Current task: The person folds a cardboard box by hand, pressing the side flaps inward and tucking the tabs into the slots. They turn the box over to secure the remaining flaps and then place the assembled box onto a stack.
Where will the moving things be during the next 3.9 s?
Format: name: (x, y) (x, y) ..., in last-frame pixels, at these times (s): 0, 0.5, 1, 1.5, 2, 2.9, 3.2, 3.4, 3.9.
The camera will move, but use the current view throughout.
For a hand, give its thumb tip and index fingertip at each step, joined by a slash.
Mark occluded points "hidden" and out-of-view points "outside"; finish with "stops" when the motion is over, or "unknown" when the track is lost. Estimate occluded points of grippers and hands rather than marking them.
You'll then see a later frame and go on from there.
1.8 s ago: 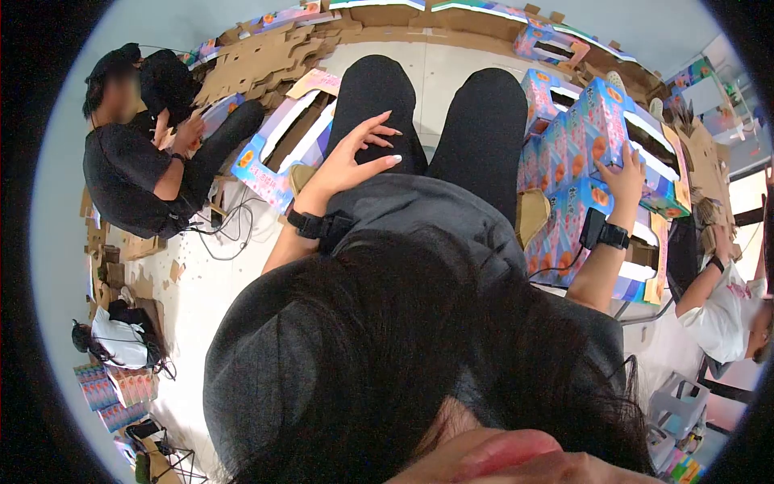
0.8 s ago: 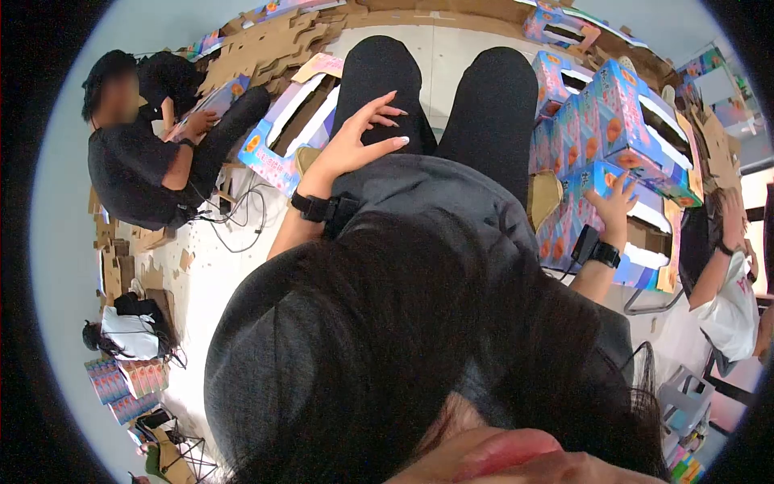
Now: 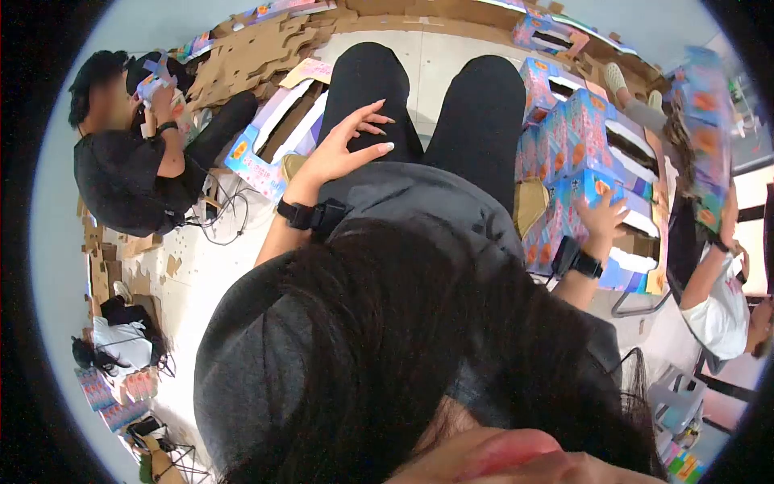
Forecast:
colorful peach-print cardboard box: (279, 127) (279, 127) (279, 127) (279, 127) (279, 127) (281, 121) (265, 101) (254, 91) (240, 107)
left hand: (387, 151)/(384, 103) (365, 130)/(355, 147) (368, 150)/(375, 115) (367, 152)/(372, 108) (293, 124)/(275, 89) (286, 135)/(276, 145) (262, 119)/(251, 130) (243, 108)/(230, 117) (196, 132)/(187, 154)
right hand: (574, 202)/(615, 188) (507, 198)/(533, 211) (473, 183)/(505, 201) (494, 183)/(524, 200) stops

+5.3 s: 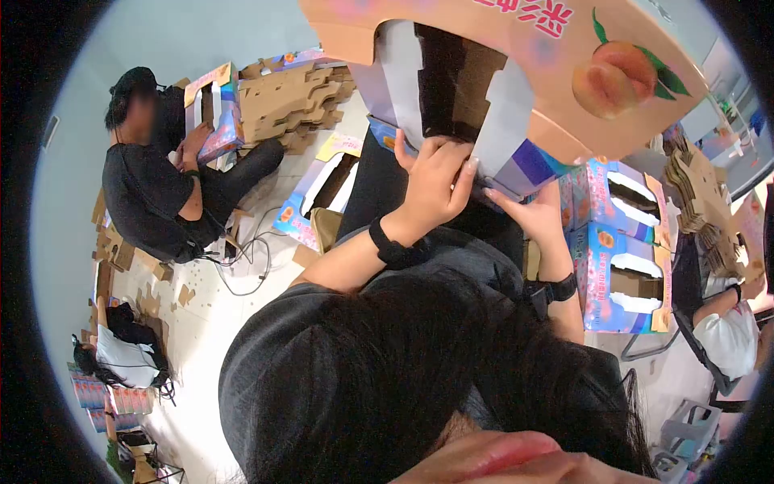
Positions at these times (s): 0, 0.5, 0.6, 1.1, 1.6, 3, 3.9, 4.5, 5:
colorful peach-print cardboard box: (478, 85) (496, 95) (500, 102) (473, 99) (466, 101) (474, 118) (475, 129) (479, 130) (488, 113)
left hand: (476, 167)/(472, 151) (415, 153)/(346, 110) (414, 176)/(367, 110) (410, 191)/(382, 128) (405, 191)/(401, 153) (406, 212)/(406, 164) (405, 214)/(405, 171) (403, 216)/(406, 170) (404, 208)/(407, 163)
right hand: (489, 195)/(531, 146) (516, 188)/(533, 149) (527, 193)/(530, 158) (520, 188)/(549, 140) (465, 229)/(472, 178) (423, 233)/(445, 170) (427, 233)/(438, 189) (412, 228)/(423, 188) (406, 211)/(419, 171)

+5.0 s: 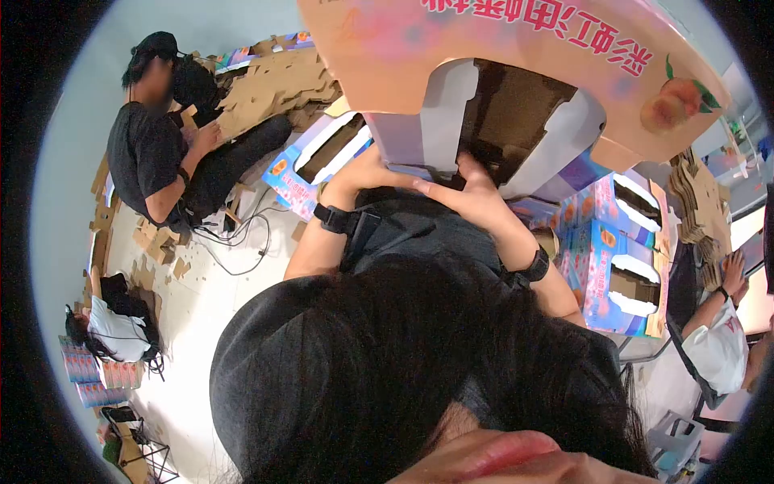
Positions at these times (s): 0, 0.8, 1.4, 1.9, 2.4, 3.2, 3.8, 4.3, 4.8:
colorful peach-print cardboard box: (508, 99) (512, 88) (490, 75) (494, 85) (508, 86) (510, 87) (510, 75) (484, 84) (493, 91)
left hand: (417, 185)/(422, 142) (425, 172)/(420, 112) (436, 110)/(421, 83) (433, 116)/(406, 71) (442, 141)/(416, 80) (416, 131)/(416, 99) (417, 170)/(405, 106) (412, 113)/(411, 99) (416, 140)/(414, 117)
right hand: (420, 186)/(435, 150) (431, 198)/(467, 120) (539, 134)/(553, 130) (540, 140)/(546, 133) (545, 151)/(549, 142) (528, 179)/(550, 161) (537, 168)/(555, 153) (537, 136)/(536, 114) (548, 163)/(571, 144)

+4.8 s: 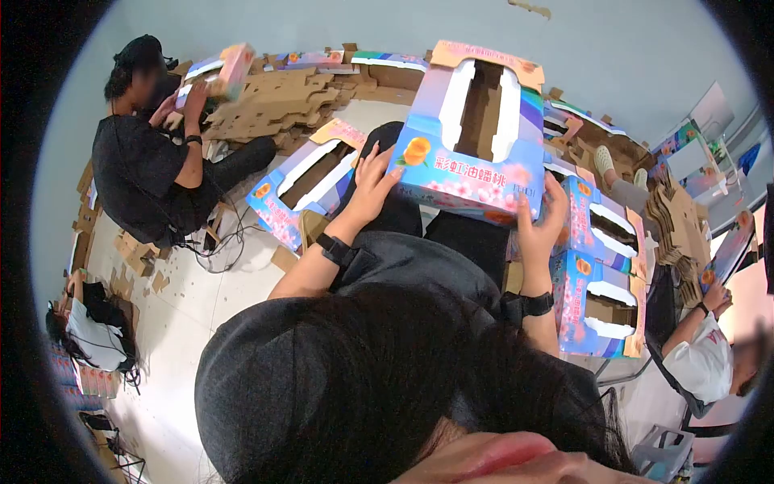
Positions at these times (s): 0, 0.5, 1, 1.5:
colorful peach-print cardboard box: (474, 127) (483, 130) (504, 160) (507, 163)
left hand: (398, 173)/(396, 149) (406, 188)/(406, 158) (423, 213)/(423, 171) (420, 205)/(425, 168)
right hand: (524, 198)/(547, 179) (532, 215)/(528, 201) (537, 266)/(525, 245) (540, 259)/(529, 241)

